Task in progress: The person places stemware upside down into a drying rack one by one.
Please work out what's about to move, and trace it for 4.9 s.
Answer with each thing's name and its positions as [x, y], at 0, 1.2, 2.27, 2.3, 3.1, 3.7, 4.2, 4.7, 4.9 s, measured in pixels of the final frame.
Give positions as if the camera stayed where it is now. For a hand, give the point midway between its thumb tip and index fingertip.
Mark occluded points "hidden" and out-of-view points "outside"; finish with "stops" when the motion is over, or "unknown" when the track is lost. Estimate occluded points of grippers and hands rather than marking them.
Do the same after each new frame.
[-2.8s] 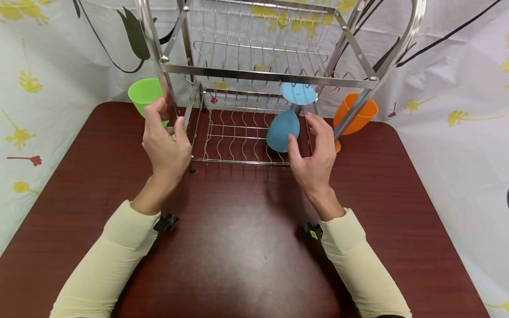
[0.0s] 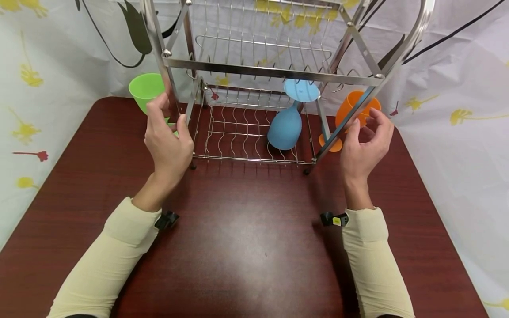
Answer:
orange plastic goblet: [355, 112] [355, 112] [353, 113] [353, 113] [353, 113] [356, 112] [359, 116] [363, 115] [366, 116]
right hand: [368, 113] [369, 111] [362, 114] [362, 114] [362, 113] [364, 112] [368, 114] [374, 116] [378, 117]

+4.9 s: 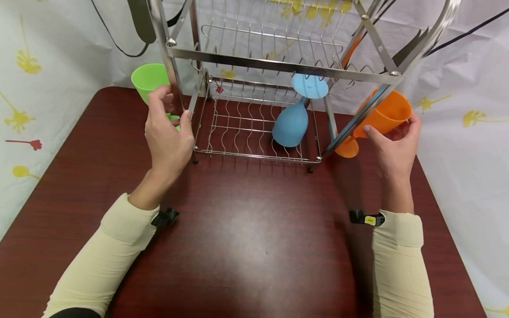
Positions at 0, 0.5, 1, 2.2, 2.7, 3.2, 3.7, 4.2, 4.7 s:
orange plastic goblet: [379, 116] [381, 123] [382, 127] [381, 136] [376, 142] [366, 144] [344, 143] [328, 140] [322, 138]
right hand: [389, 117] [393, 124] [396, 128] [398, 138] [396, 142] [384, 144] [363, 143] [343, 141] [336, 141]

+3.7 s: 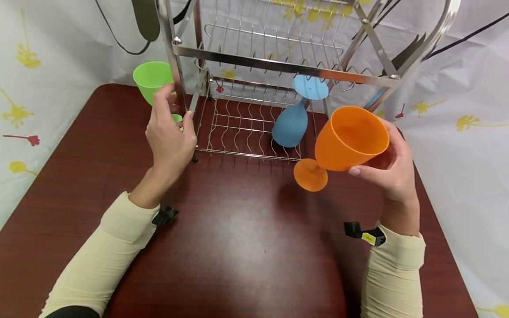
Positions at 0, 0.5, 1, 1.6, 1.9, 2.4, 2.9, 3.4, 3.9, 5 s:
orange plastic goblet: [344, 143] [329, 140] [323, 138] [301, 144] [295, 151] [289, 151] [282, 151] [271, 155] [265, 156] [264, 153]
left hand: [186, 98] [186, 98] [186, 98] [186, 100] [185, 100] [182, 102] [246, 124] [254, 125] [259, 128] [268, 144]
right hand: [362, 144] [343, 141] [336, 141] [318, 146] [310, 153] [301, 157] [294, 159] [277, 164] [269, 169] [269, 169]

